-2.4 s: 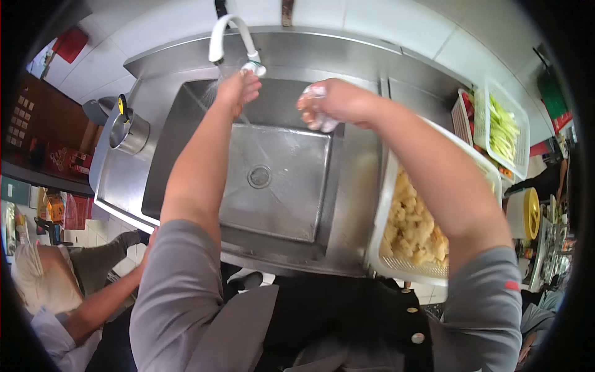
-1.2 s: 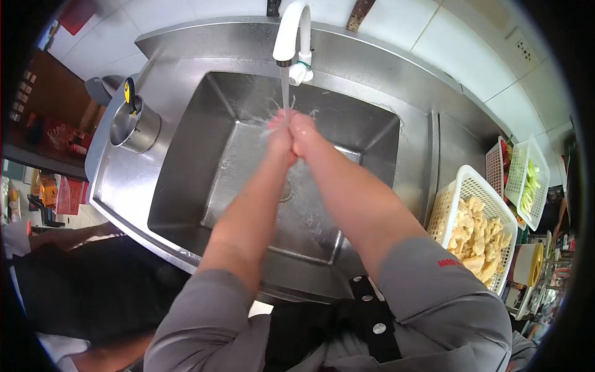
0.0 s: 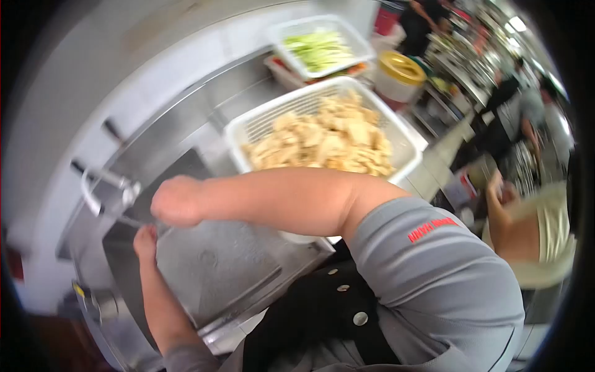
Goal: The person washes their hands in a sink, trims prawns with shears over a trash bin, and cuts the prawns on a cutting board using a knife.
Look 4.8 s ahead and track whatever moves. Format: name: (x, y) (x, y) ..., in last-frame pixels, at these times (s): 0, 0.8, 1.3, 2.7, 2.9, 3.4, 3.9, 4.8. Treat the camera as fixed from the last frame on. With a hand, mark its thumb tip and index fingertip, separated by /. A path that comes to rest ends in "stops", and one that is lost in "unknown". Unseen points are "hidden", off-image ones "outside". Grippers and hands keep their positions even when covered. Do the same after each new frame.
black-handled kitchen shears: hidden hidden hidden hidden hidden (470, 21) (468, 19) (448, 34)
left hand: (145, 226)/(151, 225) (488, 174)/(480, 170) (494, 130)/(491, 142) (427, 52)/(424, 52) (422, 50)/(419, 49) (415, 45)/(412, 46) (407, 34)/(405, 36) (441, 42)/(441, 42)
right hand: (172, 217)/(173, 217) (480, 166)/(471, 154) (493, 129)/(485, 130) (452, 59)/(451, 61) (461, 49)/(461, 50) (468, 32)/(467, 33) (467, 25)/(467, 26) (445, 44)/(445, 45)

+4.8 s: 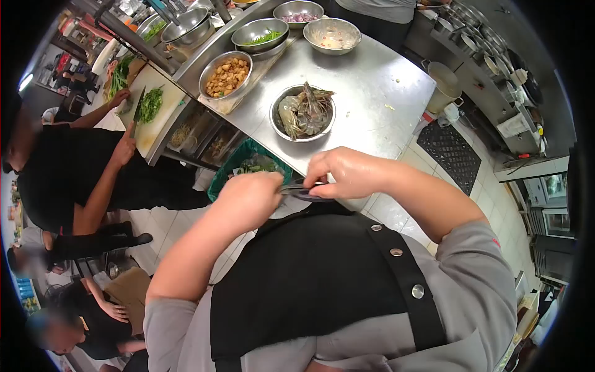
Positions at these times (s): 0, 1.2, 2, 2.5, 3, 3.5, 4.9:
black-handled kitchen shears: (299, 191) (395, 140) (393, 123) (290, 159) (234, 184) (229, 185) (235, 198)
dark striped prawn: (313, 104) (320, 99) (274, 92) (223, 166) (213, 199) (219, 206) (231, 211)
left hand: (278, 193)/(273, 190) (319, 118)/(297, 103) (282, 97)/(269, 87) (218, 171)/(217, 164) (214, 200)/(216, 191) (219, 207)/(223, 199) (228, 209)/(229, 211)
right hand: (316, 192)/(311, 186) (384, 168)/(388, 166) (385, 158)/(382, 150) (316, 184)/(318, 179) (267, 203)/(278, 186) (257, 204)/(270, 190) (244, 202)/(266, 208)

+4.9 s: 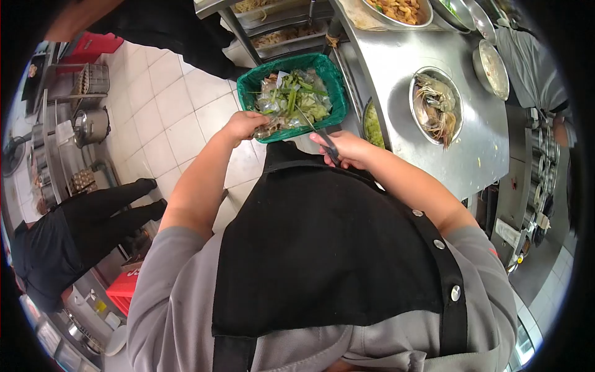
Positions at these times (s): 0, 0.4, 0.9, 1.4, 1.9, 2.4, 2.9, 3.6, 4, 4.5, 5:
black-handled kitchen shears: (322, 138) (309, 131) (315, 131) (342, 142) (493, 200) (493, 216) (491, 220) (495, 210) (502, 190) (491, 174) (477, 167)
dark striped prawn: (270, 126) (277, 126) (274, 126) (264, 95) (402, 56) (409, 59) stops
large grey-green prawn: (436, 92) (436, 92) (436, 92) (436, 92) (436, 92) hidden hidden (460, 76) (436, 106) (269, 111) (280, 121)
left hand: (268, 121)/(266, 123) (282, 118)/(279, 118) (277, 122)/(269, 115) (269, 91)/(263, 84) (405, 56)/(403, 45) (457, 112)/(450, 91) (445, 111)/(448, 96) (465, 96)/(461, 84) (444, 103)/(430, 73) (238, 163)/(265, 126) (279, 153)/(287, 140)
right hand: (310, 137)/(323, 154) (302, 127)/(312, 149) (309, 127)/(319, 149) (338, 154)/(353, 169) (481, 214)/(481, 222) (481, 228)/(482, 235) (481, 231)/(482, 236) (484, 225)/(479, 225) (494, 212)/(487, 206) (484, 203)/(476, 193) (470, 178)/(467, 177)

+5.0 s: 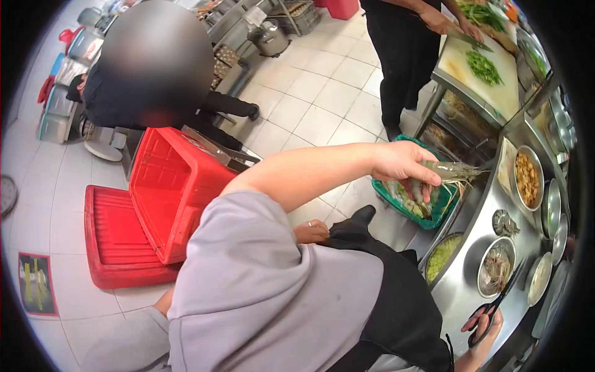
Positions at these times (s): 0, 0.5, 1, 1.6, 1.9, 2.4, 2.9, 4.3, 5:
black-handled kitchen shears: (494, 305) (462, 226) (439, 218) (418, 217) (413, 207) (419, 198) (423, 201) (445, 314) (469, 287)
large grey-green prawn: (444, 173) (418, 171) (420, 182) (389, 192) (387, 182) (403, 173) (405, 175) hidden (502, 236)
brown-headed prawn: (501, 268) (501, 268) (501, 268) (501, 268) (501, 268) (501, 268) (501, 268) (506, 279) (497, 208)
left hand: (438, 182)/(439, 184) (421, 178)/(422, 172) (423, 187)/(420, 186) (405, 193)/(397, 195) (406, 181)/(397, 184) (421, 168)/(412, 175) (413, 176)/(404, 177) (501, 268)/(518, 265) (489, 216)/(495, 203)
right hand: (487, 307)/(482, 311) (450, 245)/(466, 250) (429, 222)/(438, 235) (416, 207)/(411, 228) (409, 203)/(406, 223) (422, 193)/(403, 212) (425, 196)/(410, 217) (434, 325)/(432, 333) (457, 291)/(454, 304)

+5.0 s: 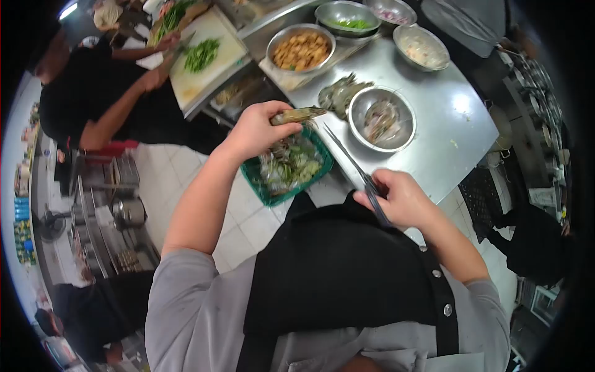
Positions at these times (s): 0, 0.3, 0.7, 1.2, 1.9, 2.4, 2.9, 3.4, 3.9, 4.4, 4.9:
black-handled kitchen shears: (364, 178) (304, 172) (273, 189) (287, 200) (275, 188) (271, 186) (302, 178) (265, 184) (281, 187) (309, 191) (371, 204)
brown-headed prawn: (294, 116) (254, 171) (245, 193) (267, 206) (258, 188) (253, 188) (239, 194) (249, 191) (253, 184) (270, 124) (361, 81)
left hand: (297, 131)/(291, 116) (256, 177)/(255, 168) (248, 196)/(250, 189) (269, 192)/(273, 198) (257, 182)/(258, 182) (247, 175)/(253, 175) (234, 184)/(237, 189) (244, 175)/(249, 180) (254, 179)/(251, 179) (268, 123)/(268, 122) (371, 76)/(363, 67)
right hand: (357, 198)/(380, 197) (308, 194)/(332, 183) (276, 207)/(299, 194) (278, 202)/(298, 211) (272, 186)/(289, 204) (269, 183)/(285, 204) (294, 162)/(299, 183) (259, 180)/(274, 202) (271, 187)/(289, 202) (302, 200)/(325, 207) (367, 223)/(385, 221)

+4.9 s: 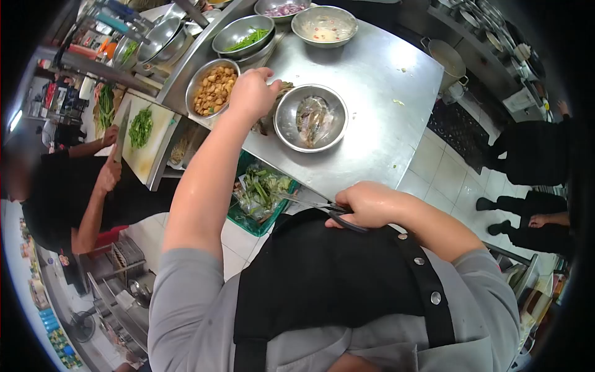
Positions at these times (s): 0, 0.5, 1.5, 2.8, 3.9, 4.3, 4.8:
black-handled kitchen shears: (327, 207) (339, 205) (272, 194) (267, 222) (248, 210) (274, 213) (316, 204)
pale grey prawn: (313, 117) (278, 149) (215, 213) (258, 231) (236, 219) (219, 182) (266, 91)
left hand: (280, 83)/(271, 77) (323, 109)/(303, 83) (207, 229)/(203, 216) (249, 224)/(255, 224) (226, 217)/(227, 214) (211, 186)/(210, 178) (260, 99)/(255, 90)
right hand: (328, 228)/(351, 215) (342, 226)/(361, 212) (278, 212)/(297, 193) (257, 230)/(283, 225) (241, 215)/(265, 219) (268, 225)/(293, 221) (315, 224)/(341, 210)

